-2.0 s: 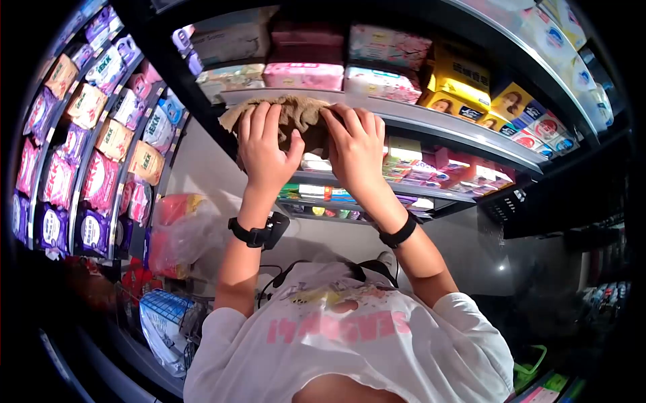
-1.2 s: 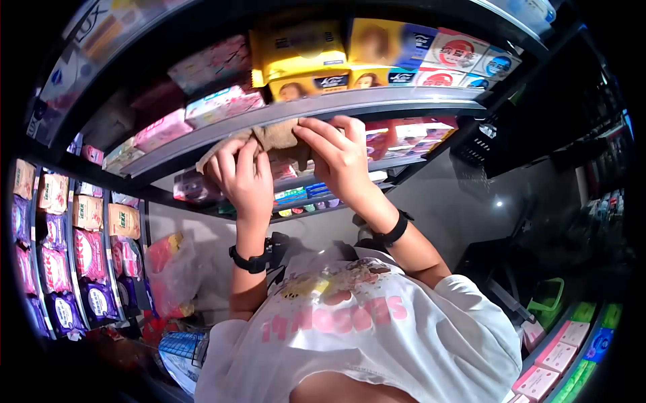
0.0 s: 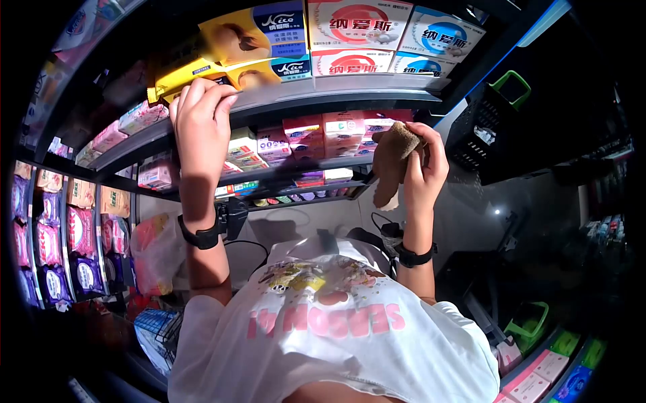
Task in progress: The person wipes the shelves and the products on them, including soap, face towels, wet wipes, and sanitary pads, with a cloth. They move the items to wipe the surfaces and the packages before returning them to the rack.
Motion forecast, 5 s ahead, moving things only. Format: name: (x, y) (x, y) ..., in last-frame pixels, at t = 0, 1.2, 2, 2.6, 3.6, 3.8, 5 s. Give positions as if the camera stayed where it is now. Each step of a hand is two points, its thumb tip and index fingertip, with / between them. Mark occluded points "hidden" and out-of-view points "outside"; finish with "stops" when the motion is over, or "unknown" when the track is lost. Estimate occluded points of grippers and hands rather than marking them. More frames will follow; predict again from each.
brown cloth: (394, 156) (357, 153) (361, 158) (366, 155) (358, 170) (358, 169) (353, 149)
long plastic price label strip: (247, 101) (254, 105) (231, 119) (203, 121) (225, 130) (226, 131) (216, 114)
left hand: (232, 95)/(230, 89) (223, 102)/(222, 94) (177, 136)/(171, 138) (123, 137)/(146, 147) (139, 161)/(141, 153) (138, 162)/(139, 153) (161, 129)/(151, 119)
right hand: (416, 147)/(412, 124) (394, 77)/(355, 99) (388, 80)/(361, 102) (394, 72)/(376, 98) (381, 105)/(375, 119) (378, 108)/(374, 119) (376, 80)/(356, 76)

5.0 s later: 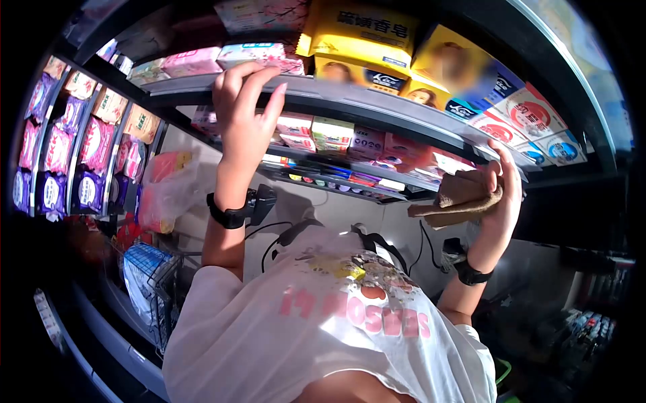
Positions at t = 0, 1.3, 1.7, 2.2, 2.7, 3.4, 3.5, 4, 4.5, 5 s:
brown cloth: (462, 197) (456, 193) (499, 204) (517, 172) (458, 145) (484, 160) (483, 160) (479, 156) (486, 161) (466, 154)
left hand: (280, 84)/(277, 69) (447, 168)/(456, 148) (476, 189)/(478, 169) (488, 184)/(509, 173) (431, 170)/(443, 148) (461, 171)/(483, 153) (460, 170)/(482, 151) (460, 172)/(476, 147) (467, 173)/(483, 152) (435, 166)/(457, 151)
right hand: (507, 154)/(490, 138) (468, 204)/(473, 191) (517, 232)/(521, 219) (497, 195)/(520, 176) (459, 174)/(478, 154) (489, 185)/(503, 165) (490, 183)/(504, 163) (482, 177)/(498, 159) (484, 178)/(500, 163) (469, 176)/(481, 152)

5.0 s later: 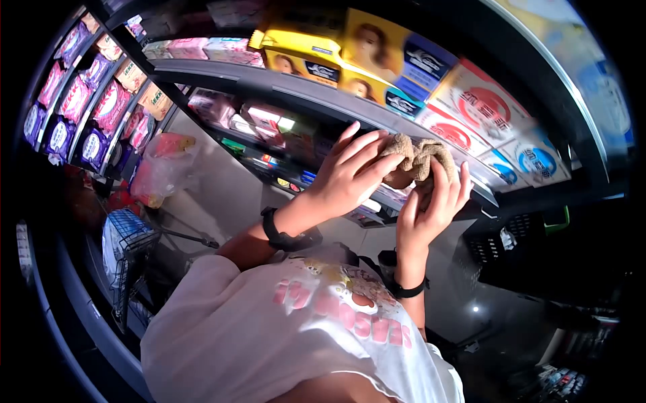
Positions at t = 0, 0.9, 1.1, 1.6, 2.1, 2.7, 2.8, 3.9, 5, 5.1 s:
brown cloth: (416, 158) (198, 82) (175, 80) (172, 86) (284, 166) (261, 153) (283, 162) (183, 143) (154, 68) (161, 58)
left hand: (381, 169)/(401, 150) (190, 94)/(187, 82) (169, 93)/(167, 79) (168, 100)/(167, 92) (266, 164)/(272, 157) (251, 154)/(254, 147) (270, 163)/(272, 158) (178, 144)/(177, 141) (150, 67)/(155, 71) (161, 58)/(164, 63)
right hand: (421, 185)/(433, 156) (208, 108)/(198, 82) (180, 101)/(176, 77) (181, 113)/(173, 89) (288, 179)/(290, 164) (269, 168)/(269, 151) (294, 178)/(292, 163) (190, 148)/(191, 141) (154, 62)/(160, 65) (158, 59)/(162, 62)

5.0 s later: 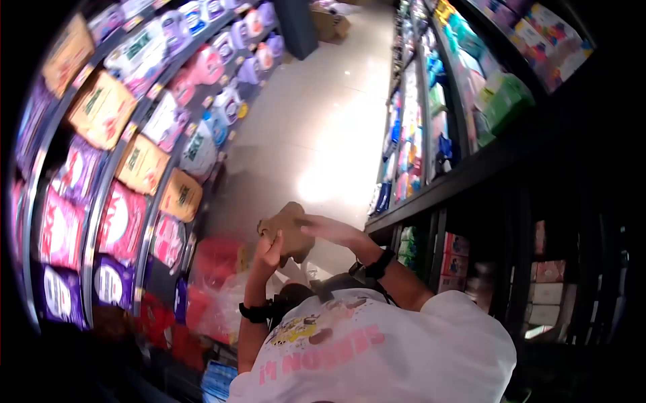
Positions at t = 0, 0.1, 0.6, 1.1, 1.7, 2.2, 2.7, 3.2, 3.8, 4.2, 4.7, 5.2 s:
brown cloth: (288, 231) (296, 207) (331, 115) (382, 148) (456, 136) (499, 119) (509, 127) (521, 106) (518, 104) (494, 89) (492, 94) (478, 76)
green plastic wipes pack: (505, 104) (505, 104) (505, 104) (505, 104) (505, 104) (515, 104) (515, 104) (514, 89) (509, 85) (512, 77) stops
yellow-green and white wipes multipack: (485, 89) (485, 89) (485, 89) (485, 89) (485, 89) (485, 89) (485, 89) (485, 89) (485, 89) (504, 93) (505, 99) (501, 91)
left hand: (280, 230)/(285, 232) (296, 208)/(297, 213) (325, 106)/(317, 96) (390, 136)/(397, 135) (485, 93)/(500, 80) (500, 98)/(518, 91) (496, 99)/(516, 91) (497, 94)/(515, 90) (488, 94)/(510, 86) (488, 87)/(502, 74) (491, 88)/(504, 90) (473, 67)/(494, 75)
right hand: (299, 226)/(292, 218) (305, 218)/(302, 216) (359, 114)/(366, 110) (390, 152)/(396, 154) (463, 136)/(471, 142) (490, 116)/(502, 114) (497, 122)/(513, 127) (508, 105)/(525, 103) (513, 106)/(524, 101) (487, 92)/(504, 88) (485, 95)/(501, 94) (478, 76)/(494, 81)

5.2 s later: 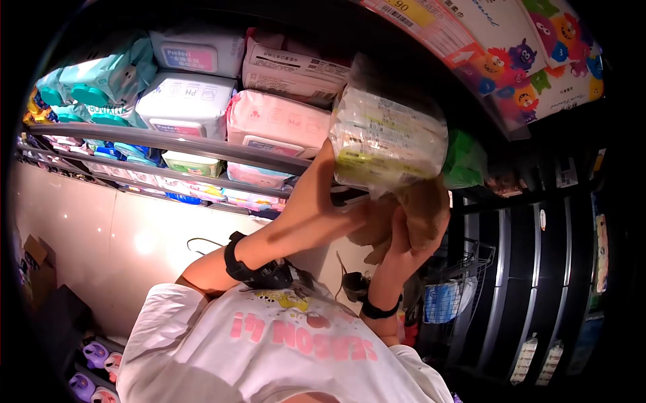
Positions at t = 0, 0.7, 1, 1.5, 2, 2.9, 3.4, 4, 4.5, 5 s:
brown cloth: (406, 215) (391, 235) (388, 249) (401, 251) (423, 241) (384, 233) (373, 140) (367, 147) (339, 159) (294, 113)
yellow-green and white wipes multipack: (389, 136) (379, 141) (377, 148) (389, 150) (388, 150) (383, 142) (379, 103) (380, 106) stops
left hand: (368, 205)/(363, 133) (349, 160)/(342, 137) (352, 163)/(342, 145) (359, 179)/(354, 114) (362, 185)/(353, 119) (350, 191)/(343, 131) (350, 119)/(333, 103) (287, 69)/(298, 39) (286, 119)/(282, 106) (256, 141)/(263, 106)
right hand: (394, 205)/(428, 189) (376, 232)/(413, 211) (372, 241)/(412, 219) (391, 247)/(435, 204) (411, 232)/(458, 218) (366, 233)/(391, 211) (356, 154)/(382, 124) (355, 152)/(377, 132) (335, 163)/(349, 136) (276, 126)/(296, 93)

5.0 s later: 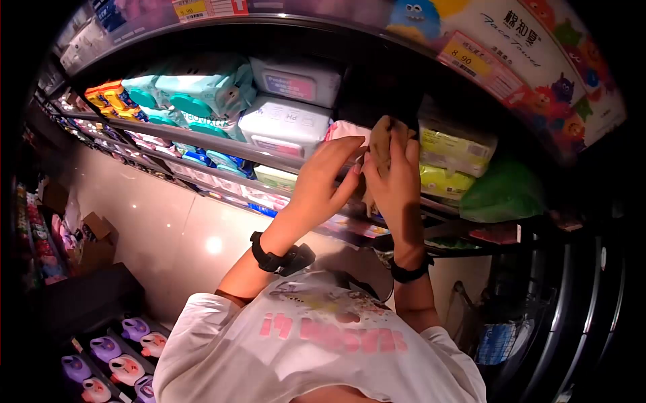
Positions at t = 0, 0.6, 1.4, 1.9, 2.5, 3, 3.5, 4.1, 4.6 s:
brown cloth: (386, 144) (360, 142) (362, 145) (363, 146) (363, 146) (298, 109) (295, 133) (306, 128) (302, 130)
right hand: (370, 154)/(387, 127) (357, 149)/(366, 124) unknown

